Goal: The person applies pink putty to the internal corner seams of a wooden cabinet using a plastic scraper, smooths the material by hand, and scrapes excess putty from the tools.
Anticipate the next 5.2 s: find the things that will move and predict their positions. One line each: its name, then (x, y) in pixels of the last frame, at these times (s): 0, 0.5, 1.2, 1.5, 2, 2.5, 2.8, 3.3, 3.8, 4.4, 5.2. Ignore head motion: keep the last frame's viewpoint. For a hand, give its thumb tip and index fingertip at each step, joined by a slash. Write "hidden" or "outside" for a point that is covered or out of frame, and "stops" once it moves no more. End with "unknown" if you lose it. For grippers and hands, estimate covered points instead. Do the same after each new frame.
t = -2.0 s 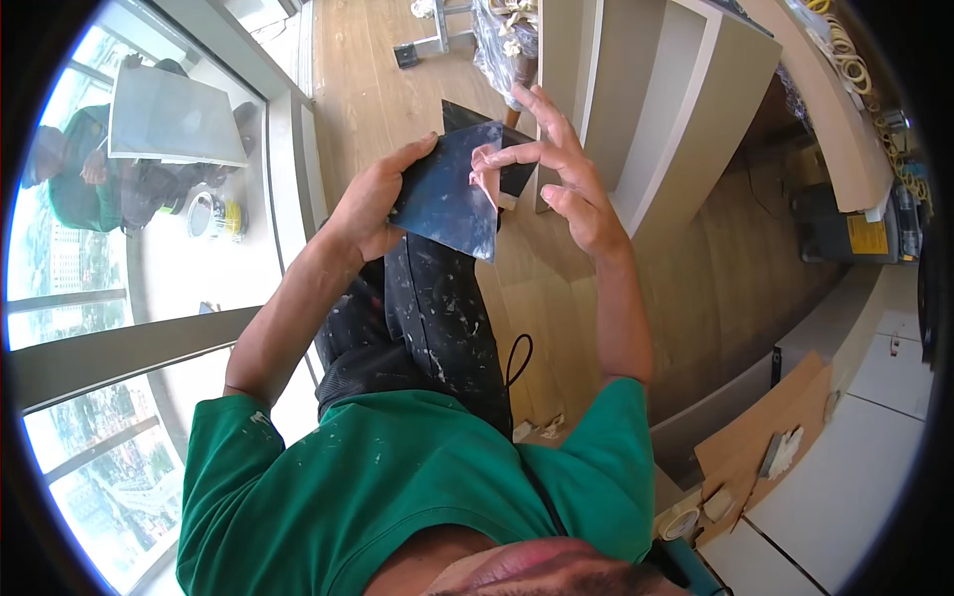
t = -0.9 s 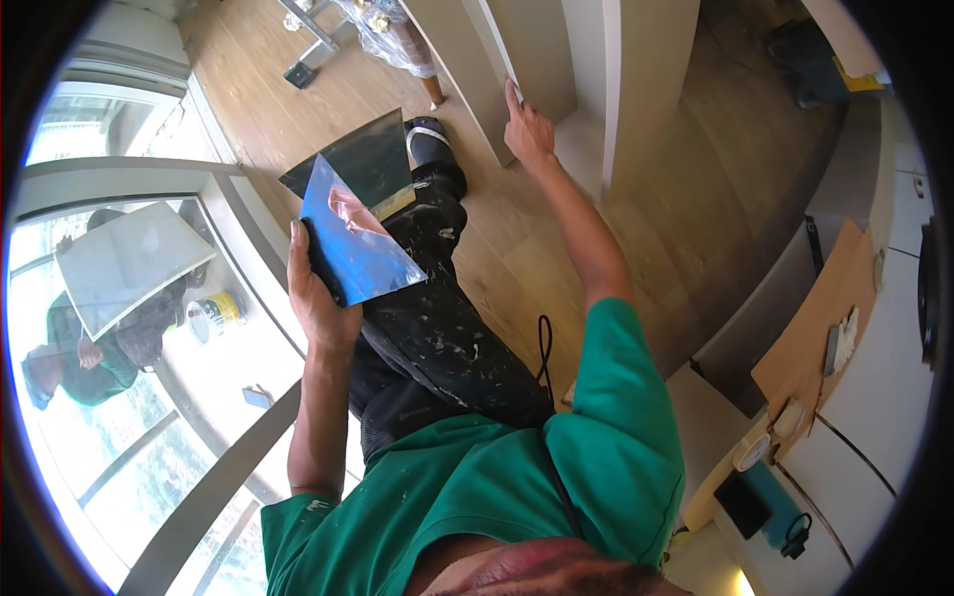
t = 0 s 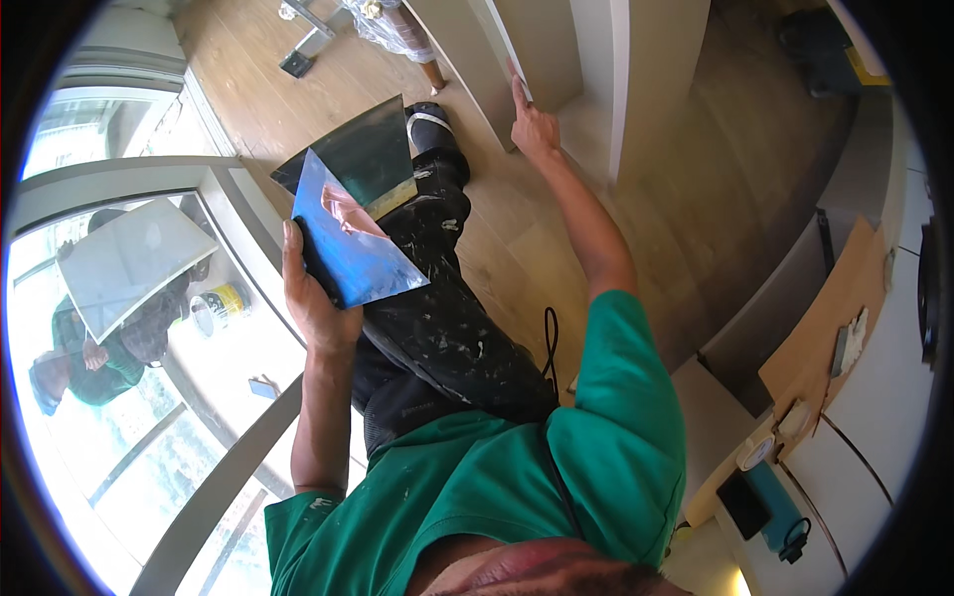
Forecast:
blue scraper with pink putty: (347, 238) (346, 241) (346, 241) (344, 242) (344, 238) (344, 242) (342, 242) (343, 241) (349, 234) (388, 311) (366, 256)
wide black scraper: (365, 152) (363, 154) (360, 158) (364, 153) (366, 147) (362, 154) (360, 153) (362, 151) (360, 160) (353, 206) (371, 173)
left hand: (286, 230)/(313, 206) (282, 231)/(313, 210) (283, 232)/(313, 209) (285, 233)/(309, 208) (279, 223)/(311, 202) (282, 237)/(311, 210) (282, 233)/(309, 204) (280, 232)/(309, 206) (295, 227)/(317, 203) (322, 263)/(370, 254) (301, 246)/(329, 229)
right hand: (523, 122)/(521, 77) (531, 147)/(531, 103) (521, 116)/(522, 68) (526, 137)/(528, 92) (536, 161)/(541, 121) (522, 140)/(529, 96) (526, 147)/(536, 105) (529, 150)/(533, 117) (517, 186)/(489, 142) (517, 259)/(440, 219) (516, 104)/(513, 56)

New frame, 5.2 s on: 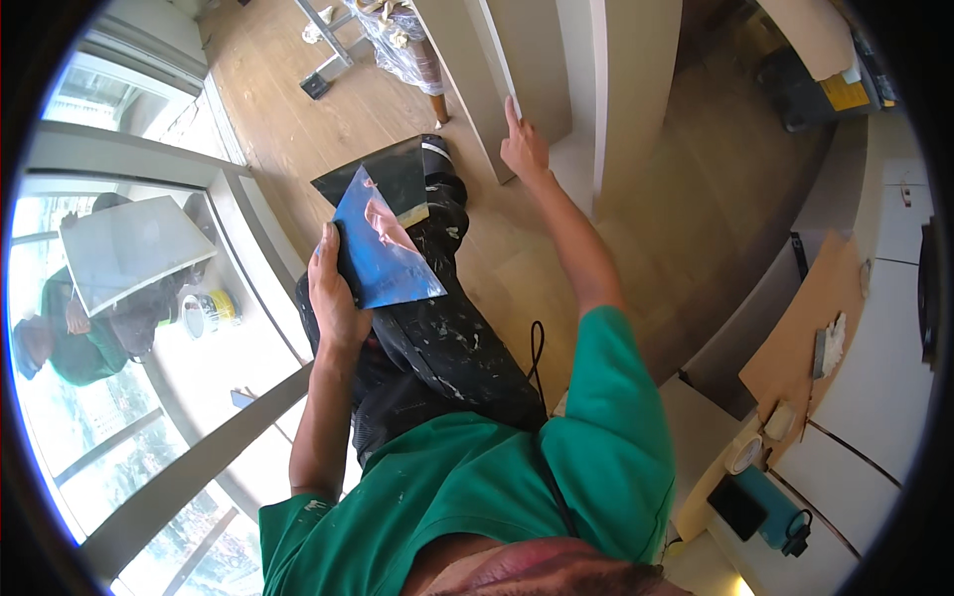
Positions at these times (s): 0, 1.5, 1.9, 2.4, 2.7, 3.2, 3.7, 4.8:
blue scraper with pink putty: (379, 247) (359, 257) (365, 253) (347, 265) (359, 257) (353, 264) (350, 265) (334, 245)
wide black scraper: (392, 174) (379, 182) (384, 175) (363, 184) (374, 181) (366, 181) (360, 182) (304, 159)
left hand: (322, 229)/(348, 221) (305, 234)/(335, 221) (314, 234)/(337, 221) (293, 252)/(319, 232) (303, 243)/(329, 229) (293, 251)/(316, 232) (293, 250)/(315, 224) (280, 198)/(322, 194)
right hand: (512, 140)/(513, 95) (506, 170)/(523, 160) (494, 124)/(508, 112) (510, 155)/(521, 118) (513, 135)/(515, 94) (521, 170)/(522, 132) (530, 197)/(532, 170) (375, 213)/(323, 191)

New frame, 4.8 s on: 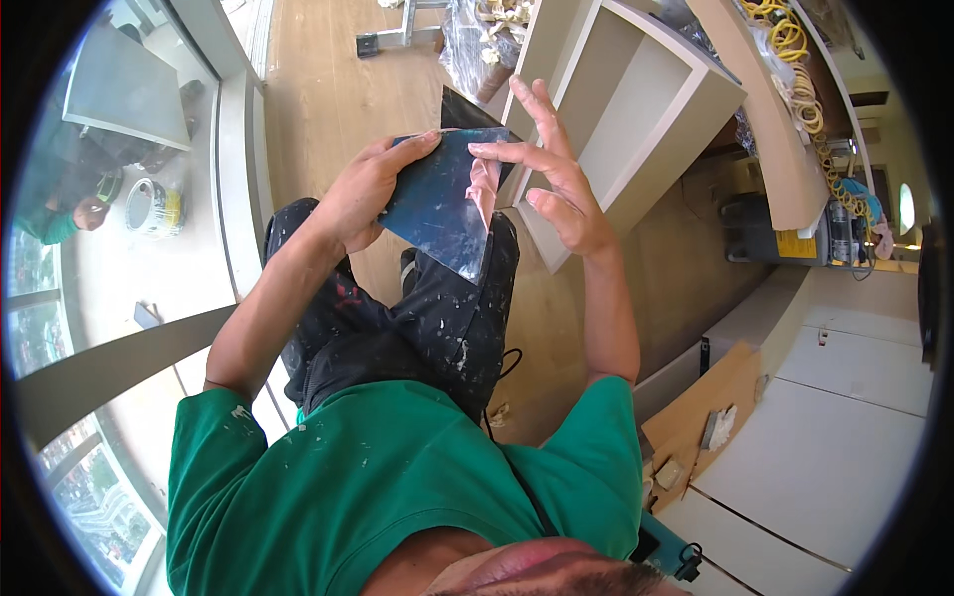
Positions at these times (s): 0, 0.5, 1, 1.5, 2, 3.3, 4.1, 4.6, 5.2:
blue scraper with pink putty: (444, 197) (422, 132) (370, 100) (361, 78) (347, 70) (270, 116) (266, 122) (273, 120) (279, 114)
wide black scraper: (468, 116) (473, 98) (425, 73) (415, 47) (411, 38) (335, 70) (330, 71) (336, 72) (342, 68)
left hand: (433, 131)/(450, 150) (405, 88)/(428, 100) (349, 67)/(368, 71) (335, 50)/(355, 49) (319, 41)/(341, 38) (268, 86)/(288, 76) (259, 94)/(283, 79) (260, 89)/(294, 76) (269, 82)/(303, 70)
right hand: (534, 195)/(485, 153) (564, 141)/(514, 116) (568, 190)/(564, 163) (570, 186)/(562, 162) (544, 177)/(560, 146) (529, 185)/(549, 151) (535, 161)/(563, 127) (531, 176)/(556, 143) (516, 212)/(532, 182)

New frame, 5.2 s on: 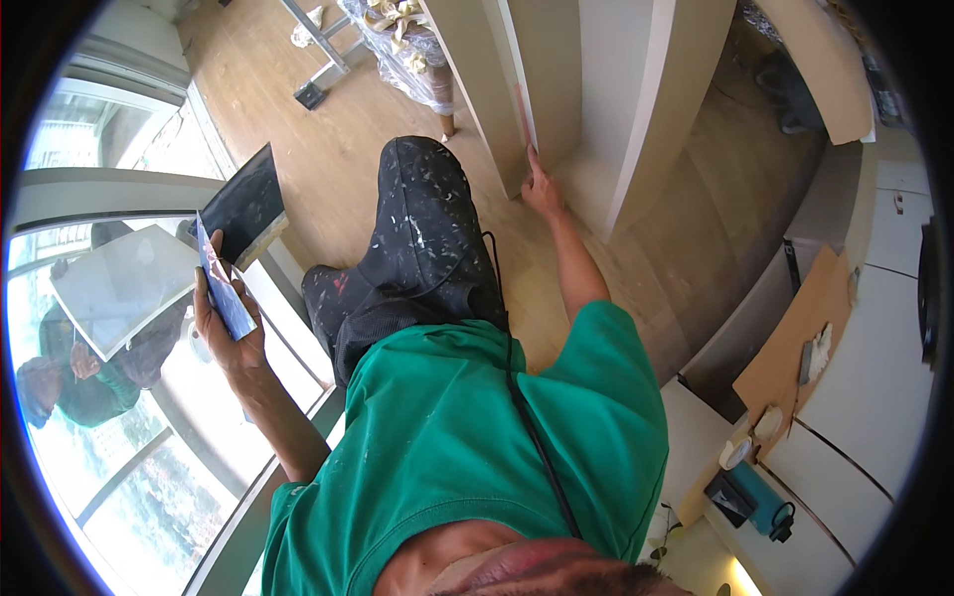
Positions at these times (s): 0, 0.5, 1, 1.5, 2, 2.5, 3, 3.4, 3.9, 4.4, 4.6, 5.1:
blue scraper with pink putty: (224, 285) (229, 290) (232, 292) (238, 292) (256, 281) (283, 275) (283, 269) (257, 283) (245, 292) (244, 297) stops
wide black scraper: (244, 207) (246, 212) (245, 222) (246, 222) (257, 213) (219, 220) (226, 217) (261, 222) (251, 235) stops
left hand: (196, 274)/(218, 232) (198, 280)/(215, 246) (204, 291)/(217, 264) (207, 289)/(217, 271) (215, 276)/(234, 256) (226, 264)/(250, 237) (232, 261)/(254, 240) (226, 286)/(237, 268) (218, 296)/(227, 281) stops
right hand: (531, 185)/(532, 146) (522, 132)/(522, 84) (526, 168)/(526, 126) (524, 125)/(521, 78) (541, 173)/(536, 157) (303, 256)/(255, 238) (293, 266)/(263, 246) (418, 142)/(377, 106) (519, 91)/(514, 49) (514, 88)/(515, 41) (514, 101)/(517, 52) (522, 138)/(526, 91)

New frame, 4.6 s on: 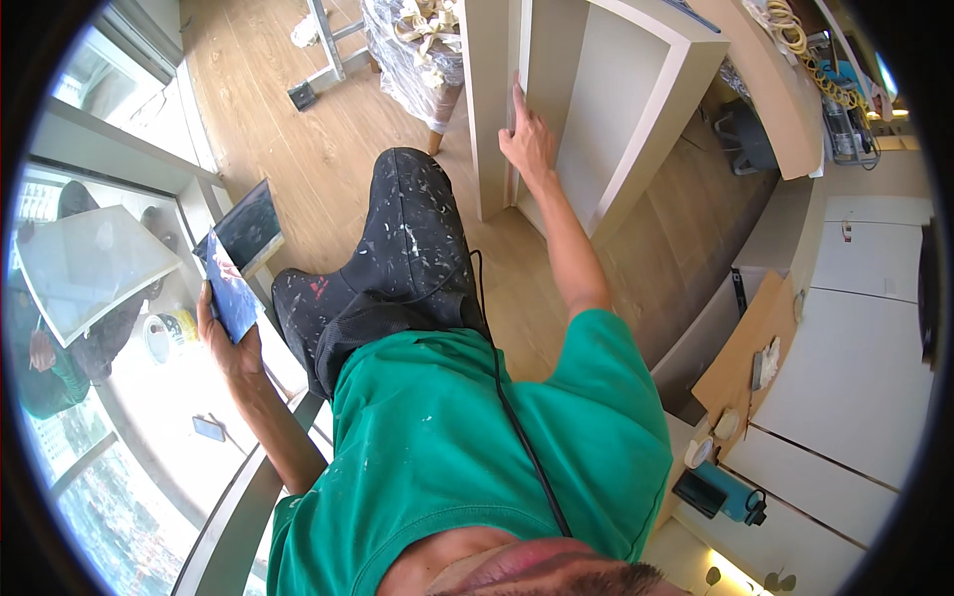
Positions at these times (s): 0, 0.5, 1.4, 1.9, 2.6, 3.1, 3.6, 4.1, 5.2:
blue scraper with pink putty: (231, 289) (227, 292) (230, 294) (229, 294) (231, 297) (241, 276) (303, 273) (305, 268) (249, 282)
wide black scraper: (247, 226) (243, 227) (241, 228) (240, 227) (239, 231) (255, 209) (261, 202) (263, 206) (261, 221)
left hand: (202, 286)/(215, 270) (199, 287)/(212, 266) (201, 294)/(212, 276) (198, 293)/(211, 264) (201, 297)/(211, 269) (205, 275)/(216, 258) (249, 252)/(276, 235) (254, 253)/(279, 236) (218, 280)/(228, 266)
right hand: (508, 129)/(520, 84) (507, 164)/(518, 121) (508, 134)/(521, 88) (502, 181)/(514, 139) (507, 121)/(523, 77) (511, 193)/(509, 170) (369, 243)/(311, 220) (357, 252)/(305, 249) (524, 68)/(524, 24)

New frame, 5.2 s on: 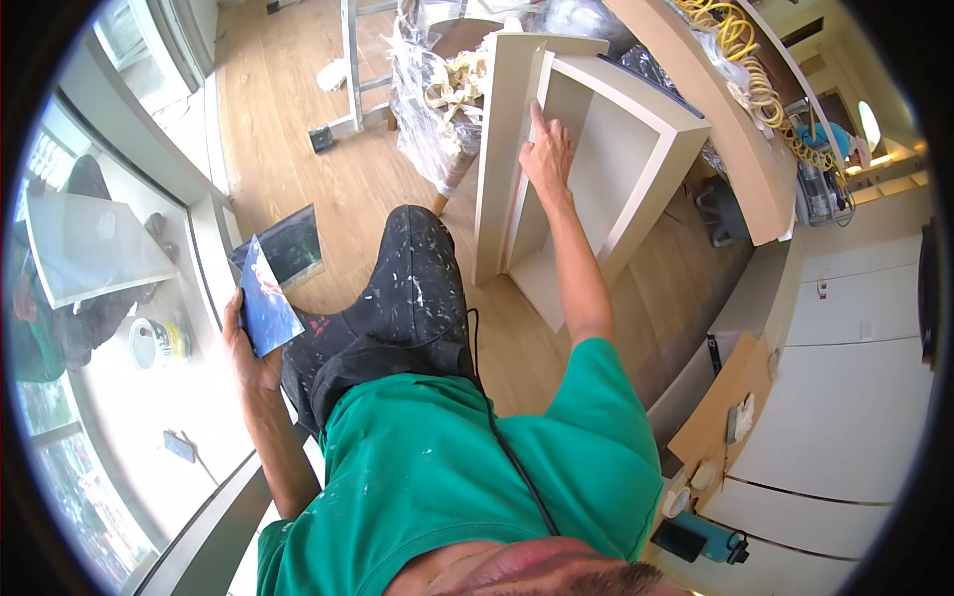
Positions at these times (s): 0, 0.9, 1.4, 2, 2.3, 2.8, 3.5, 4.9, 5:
right hand: (532, 145)/(536, 104) (517, 194)/(527, 154) (522, 144)/(536, 102) (520, 171)/(532, 128) (516, 192)/(528, 150) (522, 162)/(537, 115) (521, 155)/(536, 112) (525, 172)/(536, 128) (524, 173)/(537, 130)

